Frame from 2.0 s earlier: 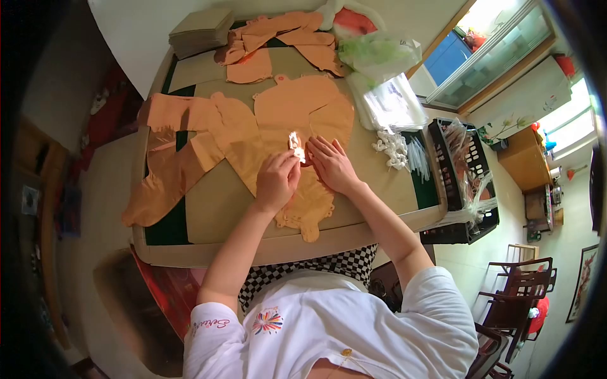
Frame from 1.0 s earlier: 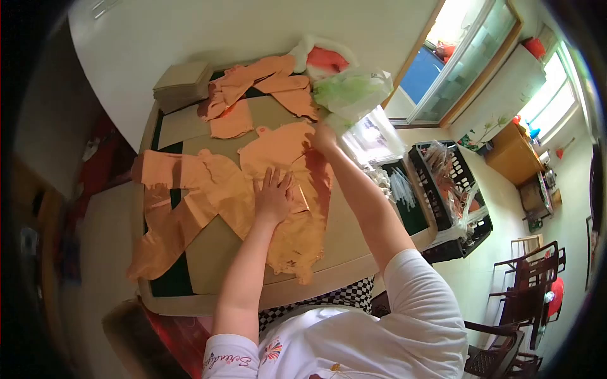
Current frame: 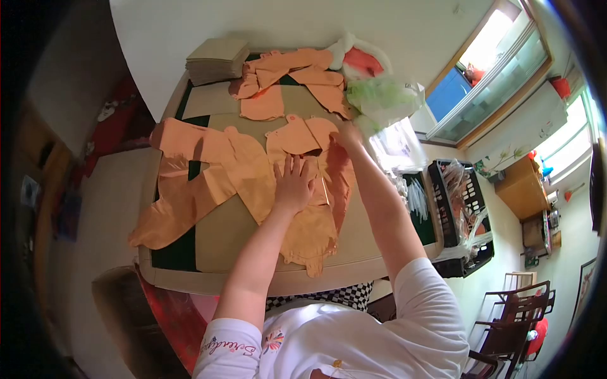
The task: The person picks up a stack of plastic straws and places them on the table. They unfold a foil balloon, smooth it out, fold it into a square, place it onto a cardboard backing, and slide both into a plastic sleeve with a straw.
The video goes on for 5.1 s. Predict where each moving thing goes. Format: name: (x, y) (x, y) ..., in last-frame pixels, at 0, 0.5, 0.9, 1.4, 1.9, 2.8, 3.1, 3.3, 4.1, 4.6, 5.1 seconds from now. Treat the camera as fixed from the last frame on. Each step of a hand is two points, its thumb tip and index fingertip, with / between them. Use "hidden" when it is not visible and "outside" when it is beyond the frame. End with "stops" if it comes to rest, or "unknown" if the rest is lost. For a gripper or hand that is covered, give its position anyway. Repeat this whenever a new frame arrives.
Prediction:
right hand: (330, 130)/(340, 118) (320, 129)/(332, 122) (331, 145)/(328, 138) (314, 158)/(314, 146) (311, 149)/(311, 144) (317, 163)/(316, 148) (313, 167)/(310, 150) (310, 168)/(308, 151) stops

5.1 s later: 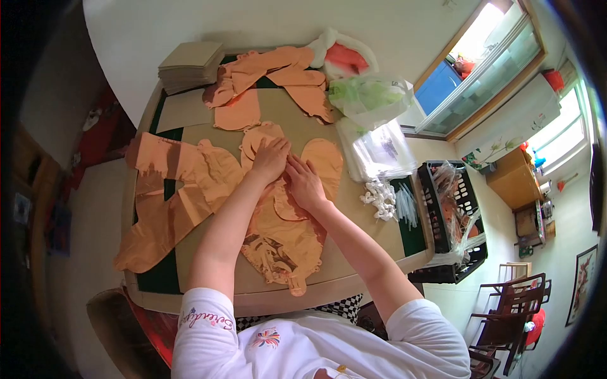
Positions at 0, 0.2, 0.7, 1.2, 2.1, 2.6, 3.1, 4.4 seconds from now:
left hand: (284, 154)/(287, 142) (281, 147)/(282, 133) (285, 175)/(280, 157) (285, 179)/(279, 159) (286, 179)/(280, 159) (285, 181)/(279, 161) (288, 187)/(288, 175) (292, 209)/(290, 192)
right hand: (290, 181)/(286, 167) (289, 184)/(286, 163) (289, 179)/(286, 162) (324, 153)/(333, 144) (305, 189)/(305, 174) (300, 194)/(292, 178) (296, 191)/(291, 177) (340, 252)/(320, 248)

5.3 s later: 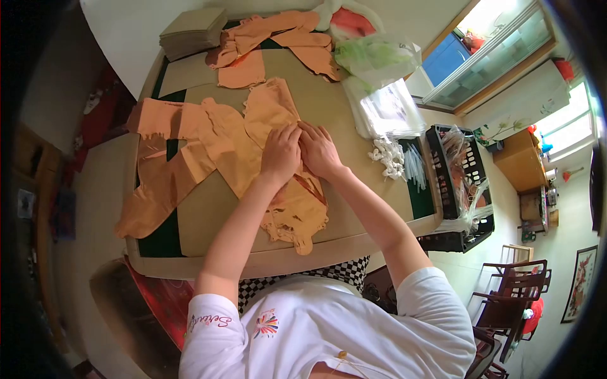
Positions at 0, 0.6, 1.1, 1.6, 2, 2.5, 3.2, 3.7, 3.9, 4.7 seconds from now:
left hand: (296, 144)/(298, 129) (294, 129)/(300, 113) (279, 100)/(286, 83) (293, 148)/(289, 129) (290, 137)/(289, 119) (291, 128)/(296, 112) (286, 105)/(287, 91) (294, 144)/(290, 124) stops

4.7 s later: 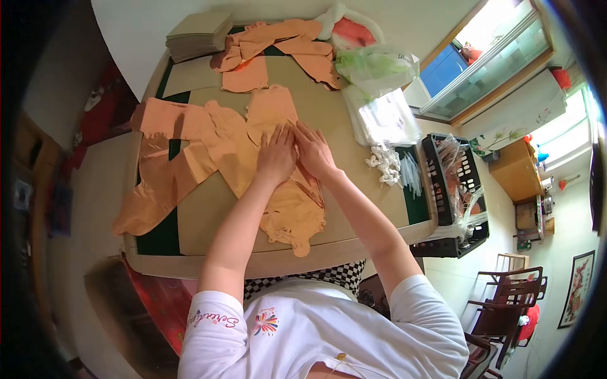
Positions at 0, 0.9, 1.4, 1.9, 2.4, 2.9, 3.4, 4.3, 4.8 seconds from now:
rose-gold foil letter balloon: (275, 162) (276, 167) (277, 166) (278, 166) (278, 166) (277, 166) (272, 167) (284, 171) (283, 171)
left hand: (294, 147)/(290, 127) (295, 230)/(300, 222) (295, 230)/(300, 221) (289, 225)/(293, 222) (290, 232)/(293, 226) (302, 266)/(310, 254) (216, 159)/(216, 154) (288, 148)/(284, 134) (245, 131)/(246, 123)

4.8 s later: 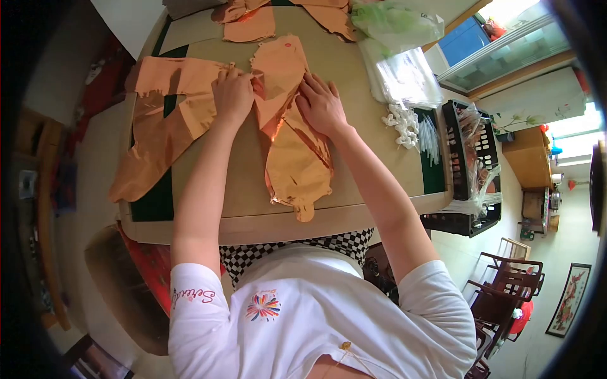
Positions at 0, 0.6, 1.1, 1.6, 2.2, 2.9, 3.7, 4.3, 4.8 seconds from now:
left hand: (247, 82)/(249, 73) (252, 93)/(254, 77) (281, 102)/(281, 87) (284, 102)/(285, 85) (272, 99)/(266, 80) (267, 110)/(267, 95) (268, 154)/(270, 117) (273, 168)/(270, 135) (289, 143)/(275, 107)
right hand: (301, 97)/(302, 79) (302, 95)/(302, 80) (301, 97)/(303, 80) (301, 85)/(303, 68) (295, 90)/(297, 73) stops

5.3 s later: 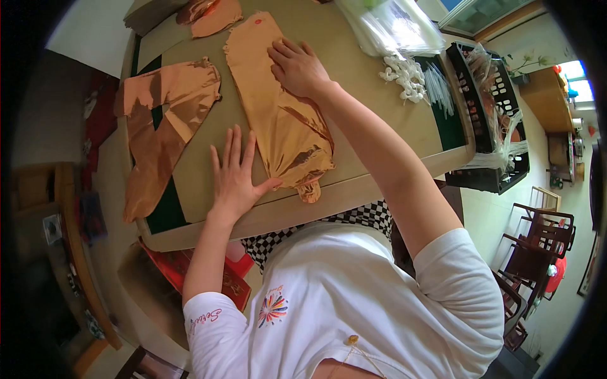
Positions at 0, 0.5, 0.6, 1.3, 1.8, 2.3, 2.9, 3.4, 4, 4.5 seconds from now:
rose-gold foil letter balloon: (282, 102) (280, 103) (280, 103) (274, 105) (276, 98) (263, 86) (253, 82) (248, 83) (264, 108) (264, 108)
cardboard backing printed FALL: (164, 41) (164, 41) (164, 41) (164, 41) (164, 41) (164, 41) (158, 44) (150, 35) (185, 14) (203, 105)
right hand: (274, 66)/(271, 49) (275, 65)/(273, 47) (275, 66)/(272, 47) (275, 66)/(271, 49) (275, 66)/(272, 47) (244, 18)/(242, 7) (166, 57)/(169, 46) (151, 36)/(156, 35) outside (233, 59)/(233, 47)

